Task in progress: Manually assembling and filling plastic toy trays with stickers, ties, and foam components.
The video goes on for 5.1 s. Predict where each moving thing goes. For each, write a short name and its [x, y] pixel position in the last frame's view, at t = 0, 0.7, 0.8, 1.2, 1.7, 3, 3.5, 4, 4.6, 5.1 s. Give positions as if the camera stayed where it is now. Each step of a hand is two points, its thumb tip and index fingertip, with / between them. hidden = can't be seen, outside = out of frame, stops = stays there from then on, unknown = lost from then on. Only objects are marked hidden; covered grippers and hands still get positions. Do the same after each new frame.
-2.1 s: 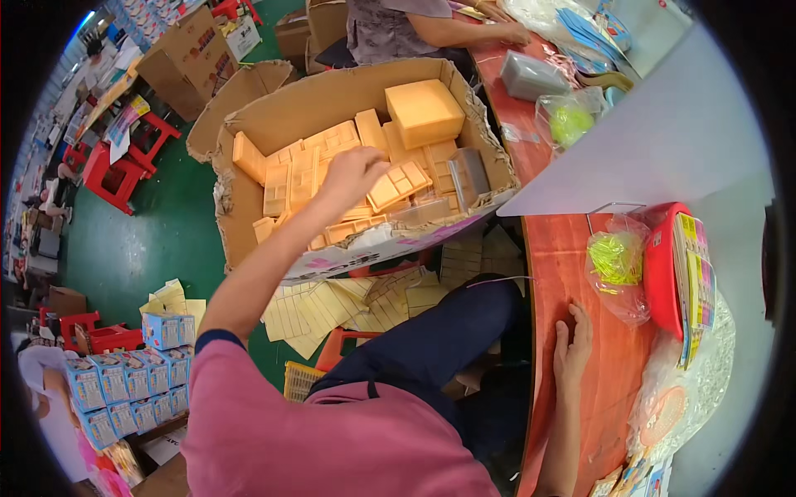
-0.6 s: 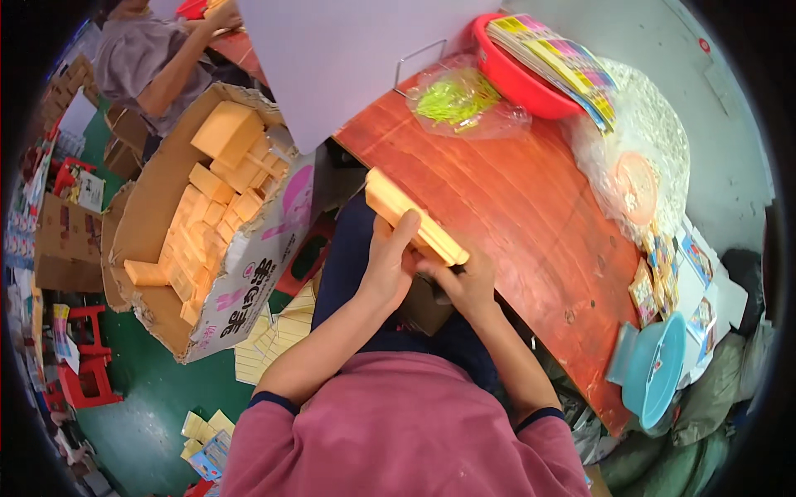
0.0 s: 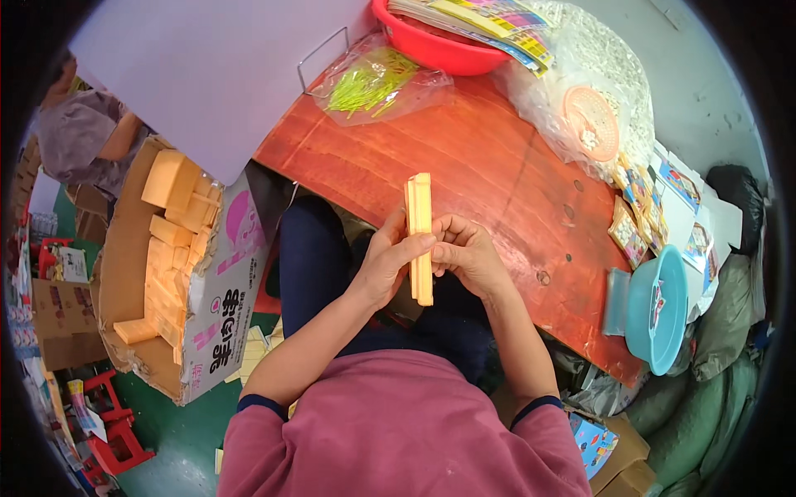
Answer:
thin stack of orange plastic trays: [420, 239] [410, 186] [408, 184] [436, 194] [456, 204] [477, 209] [484, 211] [492, 209] [499, 209] [471, 211]
orange plastic compartment tray: hidden [472, 146] [460, 131] stops
orange plastic compartment tray: hidden hidden hidden hidden hidden hidden hidden hidden [521, 204] [528, 174]
left hand: [428, 235]/[430, 211] [422, 177]/[412, 158] [419, 171]/[410, 156] [442, 178]/[451, 171] [465, 191]/[472, 176] [483, 190]/[492, 190] [501, 201]/[499, 191] [504, 188]/[505, 185] [518, 198]/[506, 176] [487, 196]/[482, 181]
right hand: [432, 245]/[430, 235] [498, 156]/[497, 164] [497, 150]/[497, 159] [449, 195]/[450, 194] [470, 204]/[470, 204] [493, 204]/[493, 201] [498, 211]/[501, 212] [515, 199]/[516, 206] [520, 207]/[519, 212] [546, 179]/[550, 188]

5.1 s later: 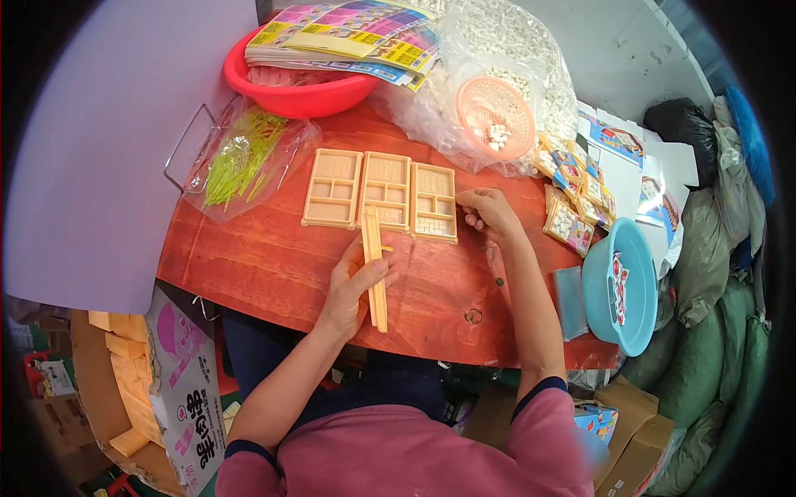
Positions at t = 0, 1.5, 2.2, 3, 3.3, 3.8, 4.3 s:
thin stack of orange plastic trays: [374, 270] [415, 274] [442, 292] [430, 283] [426, 284] [449, 302] [451, 316]
orange plastic compartment tray: hidden hidden hidden [521, 226] [505, 213] stops
left hand: [379, 259]/[378, 233] [423, 263]/[422, 247] [442, 283]/[451, 262] [439, 273]/[437, 257] [433, 274]/[434, 257] [447, 289]/[457, 274] [461, 310]/[454, 284]
right hand: [458, 197]/[464, 206] [509, 209]/[514, 217] [451, 293]/[451, 289] [541, 220]/[545, 227] [526, 219]/[529, 227] [459, 296]/[457, 289] [475, 318]/[474, 326]

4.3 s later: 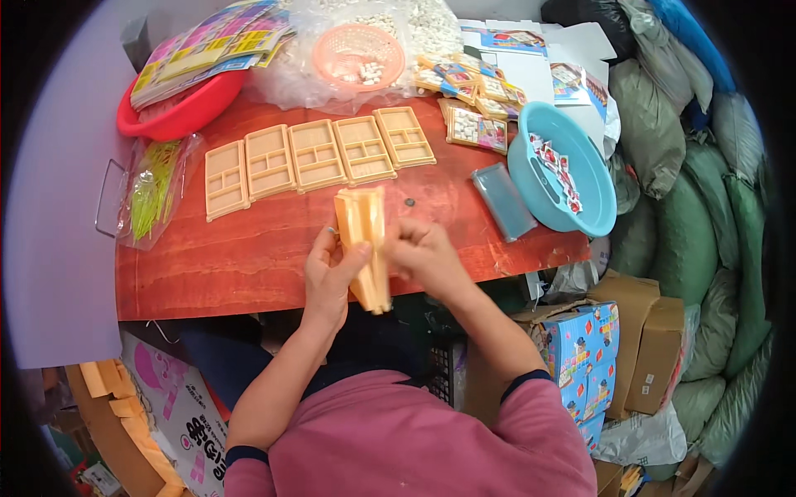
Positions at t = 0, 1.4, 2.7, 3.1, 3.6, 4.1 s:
thin stack of orange plastic trays: [358, 250] [366, 270] hidden hidden hidden hidden
orange plastic compartment tray: [377, 248] [421, 201] stops
left hand: [362, 239]/[355, 219] [343, 264]/[386, 233] [333, 289]/[326, 263] [122, 418]/[117, 411] [167, 430]/[158, 417] [165, 429]/[161, 423]
right hand: [384, 243]/[386, 252] [373, 267]/[376, 264] [421, 239]/[415, 226] [314, 277]/[309, 269] stops

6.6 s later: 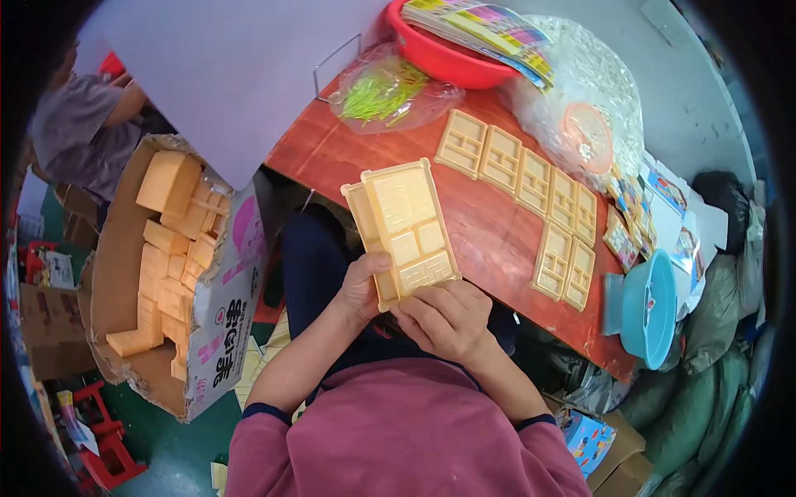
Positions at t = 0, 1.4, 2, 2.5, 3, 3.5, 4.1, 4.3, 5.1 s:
orange plastic compartment tray: [412, 229] [512, 238] [523, 240] stops
orange plastic compartment tray: [366, 224] [464, 250] [474, 218] [487, 223] stops
thick stack of orange plastic trays: hidden hidden hidden hidden [187, 357] [187, 357] [187, 357] [182, 358] [320, 269]
left hand: [387, 256]/[420, 220] [423, 222]/[479, 240] [478, 238]/[452, 191] [480, 234]/[471, 212] [153, 256]/[150, 258] [189, 346]/[179, 351] [194, 344]/[187, 351] [181, 345]/[176, 351] [257, 244]/[280, 220]
right hand: [401, 303]/[409, 301] [512, 286]/[507, 276] [493, 272]/[506, 254] [513, 268]/[519, 256] [461, 267]/[459, 259] [462, 254]/[461, 247] [457, 255]/[458, 248] [461, 254]/[460, 248] [371, 258]/[366, 243]

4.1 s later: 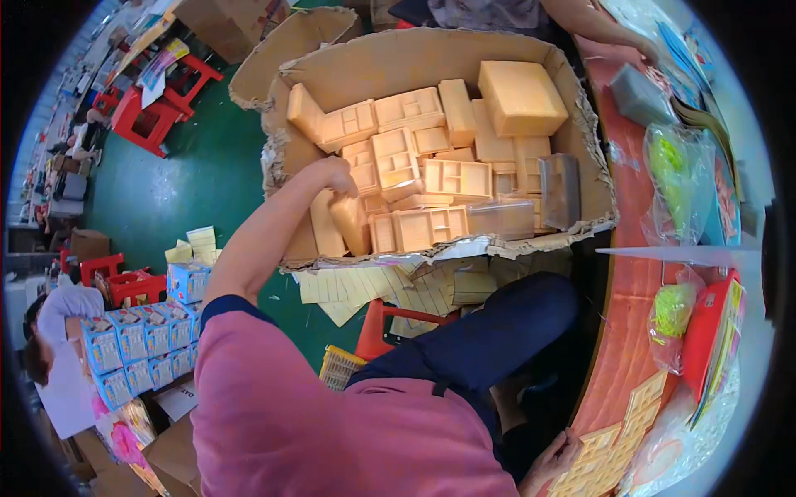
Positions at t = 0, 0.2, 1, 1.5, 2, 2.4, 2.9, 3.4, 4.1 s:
thick stack of orange plastic trays: [351, 224] [347, 214] [566, 393] [575, 406] [585, 411] [586, 423] [586, 424] [593, 429] [473, 183]
left hand: [352, 197]/[336, 187] [346, 187]/[332, 179] [573, 323]/[582, 313] [570, 395]/[581, 379] [575, 392]/[582, 383] [576, 413]/[577, 410] [577, 418]/[578, 412] [569, 414]/[578, 376] [423, 149]/[430, 100]
right hand: [565, 434]/[569, 430] [564, 433]/[568, 429] [571, 407]/[575, 389] [578, 424]/[575, 412] [565, 429]/[575, 422] [570, 422]/[573, 422] [576, 423]/[575, 426] [568, 423]/[572, 423] [605, 436]/[608, 424]

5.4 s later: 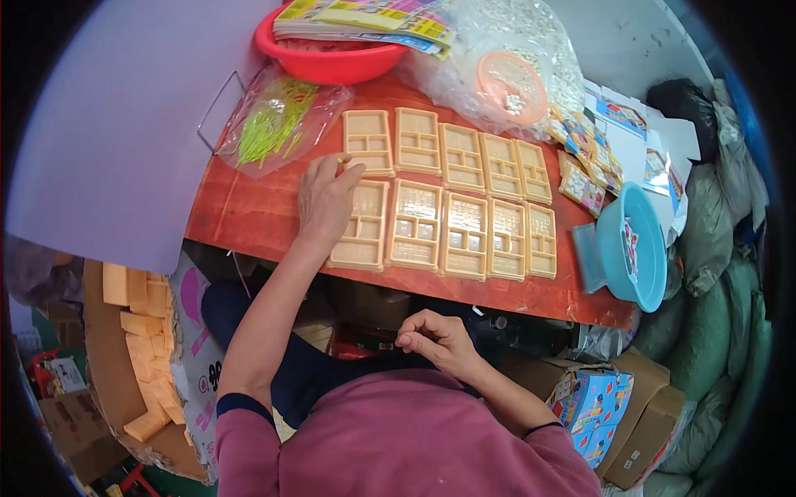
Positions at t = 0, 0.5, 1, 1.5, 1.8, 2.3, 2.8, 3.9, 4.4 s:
left hand: [351, 180]/[356, 167] [381, 205]/[370, 166] [370, 208]/[365, 175] [336, 185]/[337, 154] [322, 167]/[323, 141] [270, 192]/[268, 173] [269, 182]/[268, 169] [286, 107]/[286, 106] [279, 108]/[278, 102]
right hand: [402, 336]/[404, 334] [422, 185]/[428, 157] [411, 191]/[424, 183] [539, 192]/[538, 189] [543, 194]/[542, 191] [608, 225]/[627, 212] [608, 234]/[607, 219] [482, 182]/[485, 178] [464, 199]/[467, 195]

